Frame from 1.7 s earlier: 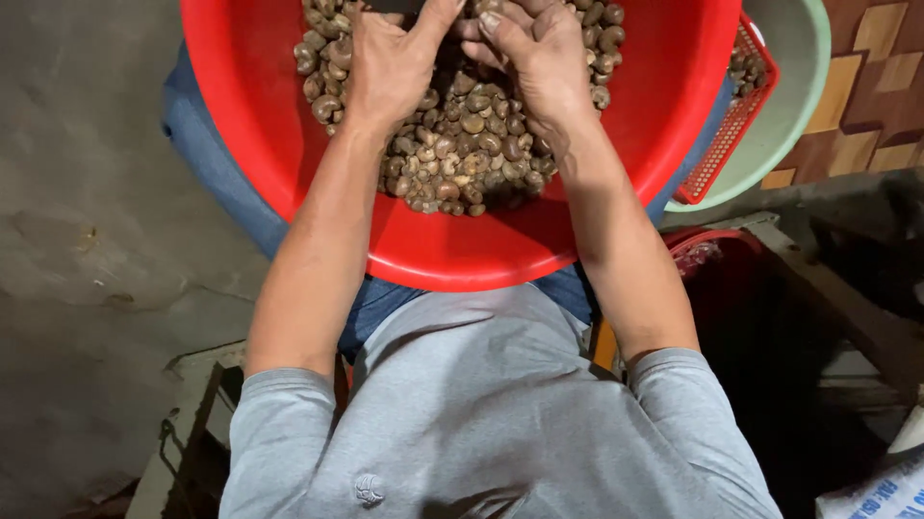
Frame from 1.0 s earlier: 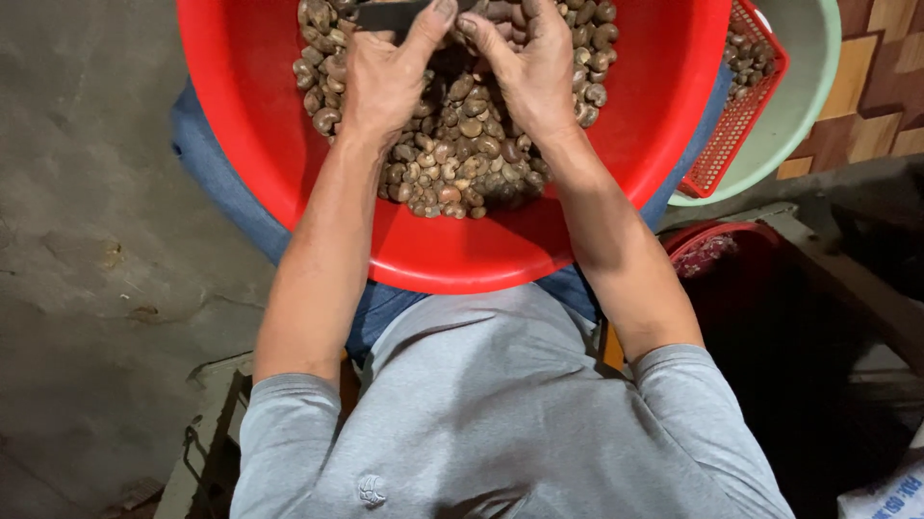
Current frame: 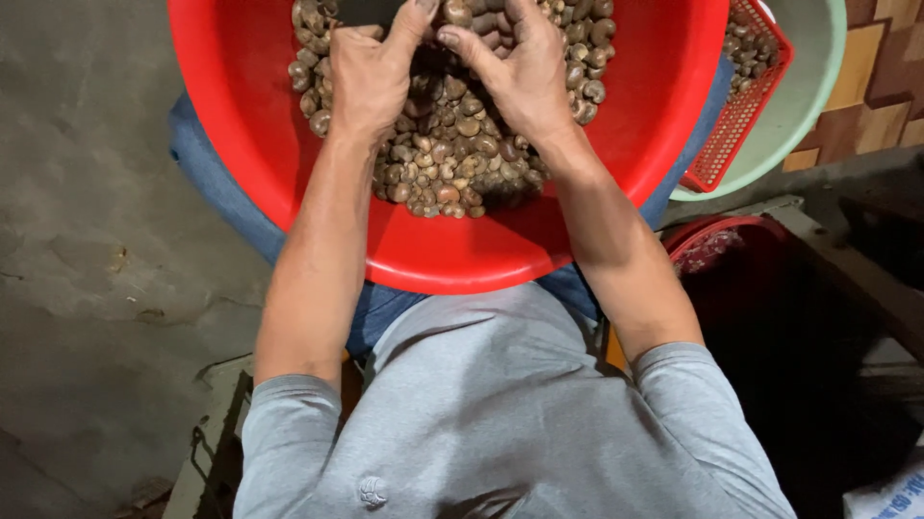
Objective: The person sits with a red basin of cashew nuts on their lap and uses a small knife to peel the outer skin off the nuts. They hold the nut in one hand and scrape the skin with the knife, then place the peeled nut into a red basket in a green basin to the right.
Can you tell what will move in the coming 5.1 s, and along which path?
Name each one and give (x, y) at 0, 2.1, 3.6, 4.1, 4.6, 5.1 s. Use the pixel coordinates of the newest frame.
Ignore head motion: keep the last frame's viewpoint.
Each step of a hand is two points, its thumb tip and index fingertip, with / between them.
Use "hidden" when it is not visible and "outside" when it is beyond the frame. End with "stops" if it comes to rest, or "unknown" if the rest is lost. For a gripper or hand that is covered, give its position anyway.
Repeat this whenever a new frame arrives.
left hand: (432, 2)/(408, 53) outside/(415, 37) outside/(429, 46) outside/(415, 46) unknown
right hand: (447, 30)/(466, 10) outside (446, 13)/(456, 9) (459, 5)/(468, 16) (772, 40)/(791, 47) outside

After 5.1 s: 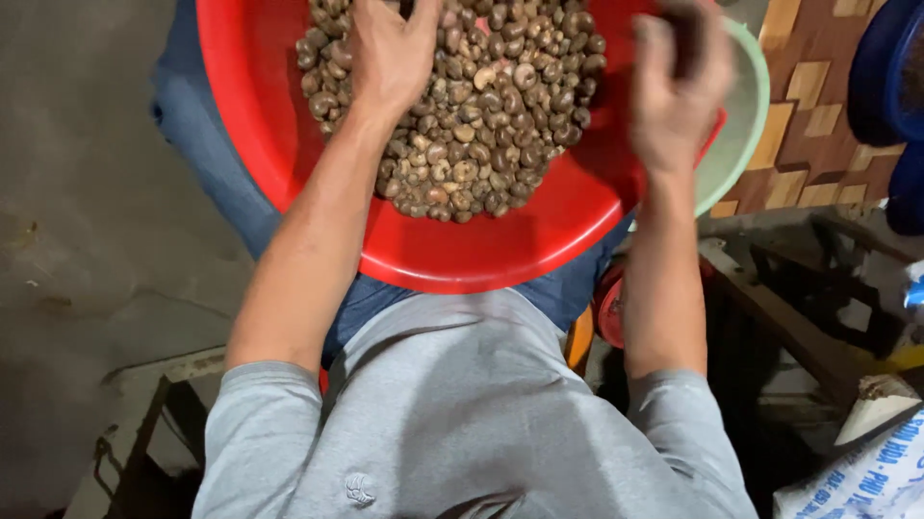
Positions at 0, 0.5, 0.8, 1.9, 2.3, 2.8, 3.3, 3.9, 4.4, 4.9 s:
small dark knife: (401, 7) outside (418, 7) (447, 25) (462, 30) (452, 32) (452, 29) (410, 12) (432, 13) (432, 17)
left hand: outside outside outside (495, 22)/(495, 8) (515, 35)/(508, 50) (517, 21)/(498, 38) (493, 35)/(496, 32) outside/(463, 32) (450, 6)/outside (478, 19)/(484, 12)
right hand: (654, 22)/(657, 14) (450, 20)/outside (485, 87)/(484, 54) (510, 59)/(526, 34) (511, 65)/(526, 29) (499, 75)/(521, 47) (686, 94)/(713, 92) (702, 79)/(730, 57) (461, 83)/(473, 42) (480, 45)/(490, 7)

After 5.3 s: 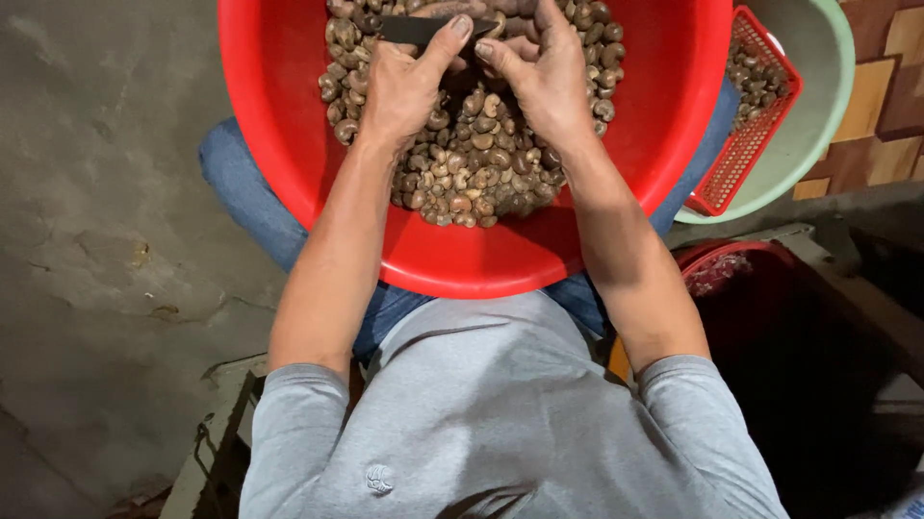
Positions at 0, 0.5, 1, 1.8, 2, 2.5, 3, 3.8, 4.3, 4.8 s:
small dark knife: (423, 29) (427, 34) (423, 34) (418, 26) (415, 25) (403, 30) (410, 34) (414, 30) (429, 32) (425, 31)
left hand: (465, 25)/(473, 17) (468, 26)/(474, 13) (466, 28)/(473, 18) (464, 20)/(471, 27) (459, 16)/(470, 8) (447, 12)/(450, 50) (454, 16)/(454, 22) (460, 17)/(427, 67) (471, 28)/(482, 17) (469, 29)/(482, 21)
right hand: (478, 43)/(494, 7) (483, 39)/(499, 20) (481, 41)/(488, 20) (480, 41)/(485, 17) (489, 42)/(500, 39) (788, 89)/(811, 77) (660, 72)/(673, 47) (486, 39)/(496, 23) (481, 41)/(499, 14) (477, 48)/(505, 17)

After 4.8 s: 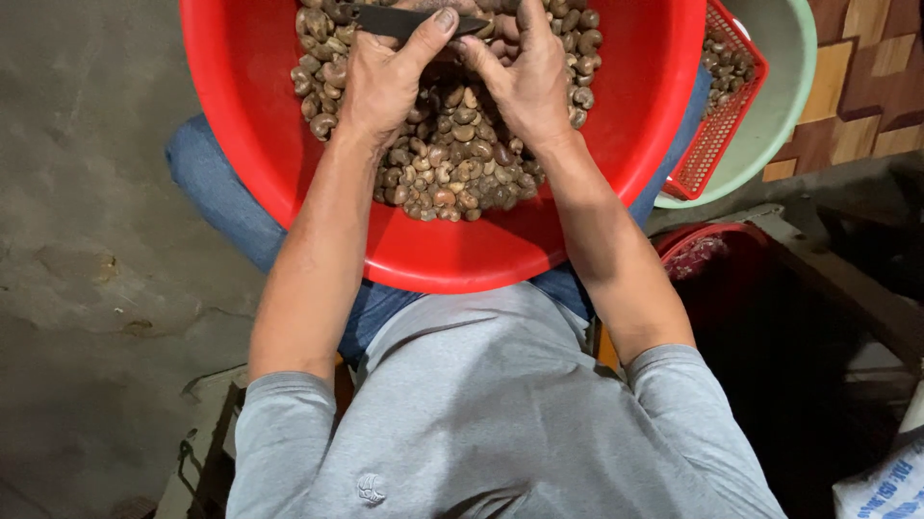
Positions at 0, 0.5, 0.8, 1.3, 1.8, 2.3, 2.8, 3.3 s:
small dark knife: (406, 22) (393, 16) (402, 22) (388, 16) (396, 20) (414, 31) (381, 8) (373, 9)
left hand: (451, 19)/(463, 11) (444, 13)/(454, 11) (451, 20)/(461, 18) (430, 7)/(437, 13) (434, 10)/(424, 55) (435, 21)/outside (439, 3)/(419, 59) outside/(398, 71)
right hand: (458, 39)/(486, 7) (453, 42)/(486, 10) (458, 43)/(490, 10) (627, 30)/(659, 38) (776, 72)/(794, 64) (475, 49)/(451, 13) (463, 16)/outside (457, 25)/(466, 3)

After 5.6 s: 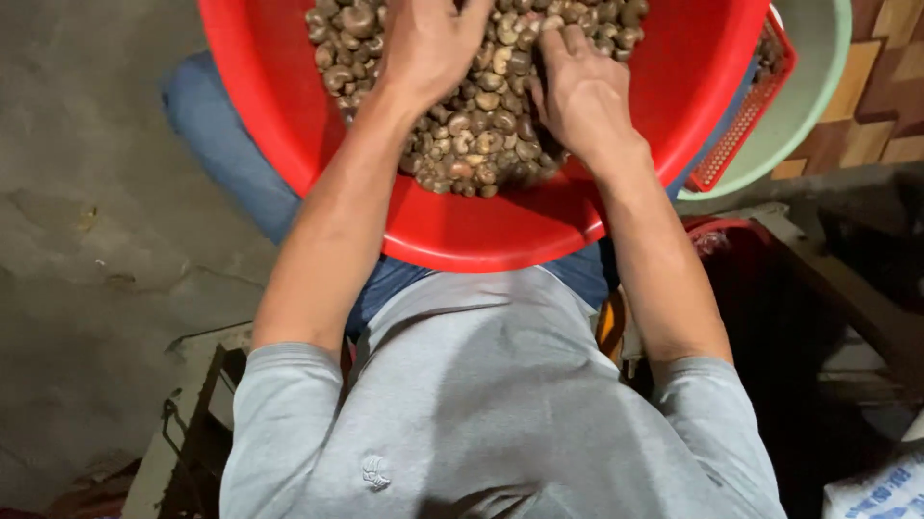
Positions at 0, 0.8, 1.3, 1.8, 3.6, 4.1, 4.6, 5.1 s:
right hand: (532, 78)/(549, 31) outside (518, 0)/outside outside outside outside outside outside

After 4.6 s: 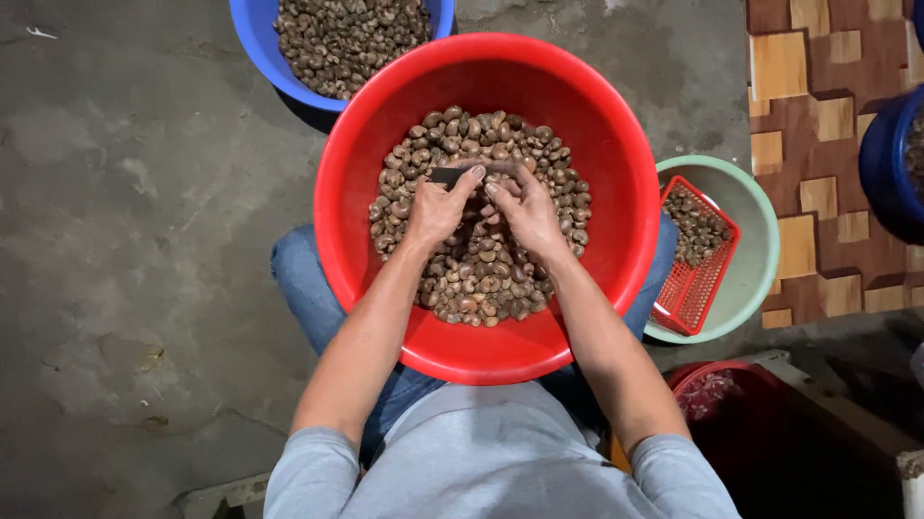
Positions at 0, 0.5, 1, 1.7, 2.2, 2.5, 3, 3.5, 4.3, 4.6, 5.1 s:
small dark knife: (450, 174) (445, 175) (441, 173) (441, 173) (438, 174) (444, 172) (464, 183) (461, 181) (433, 171) (418, 168) (426, 168)
left hand: (481, 169)/(482, 162) (481, 167)/(480, 167) (483, 162)/(482, 158) (476, 169)/(484, 156) (472, 166)/(480, 160) (480, 166)/(491, 162) (491, 178)/(487, 168) (490, 179)/(490, 175) (463, 167)/(463, 163) (445, 157)/(446, 153) (449, 149)/(447, 144)
right hand: (490, 188)/(492, 166) (499, 177)/(491, 160) (494, 180)/(496, 166) (492, 181)/(497, 163) (494, 184)/(497, 175) (492, 182)/(496, 180) (513, 185)/(499, 170) (536, 192)/(524, 185) (706, 214)/(709, 201) (489, 140)/(491, 114) (468, 191)/(466, 180)

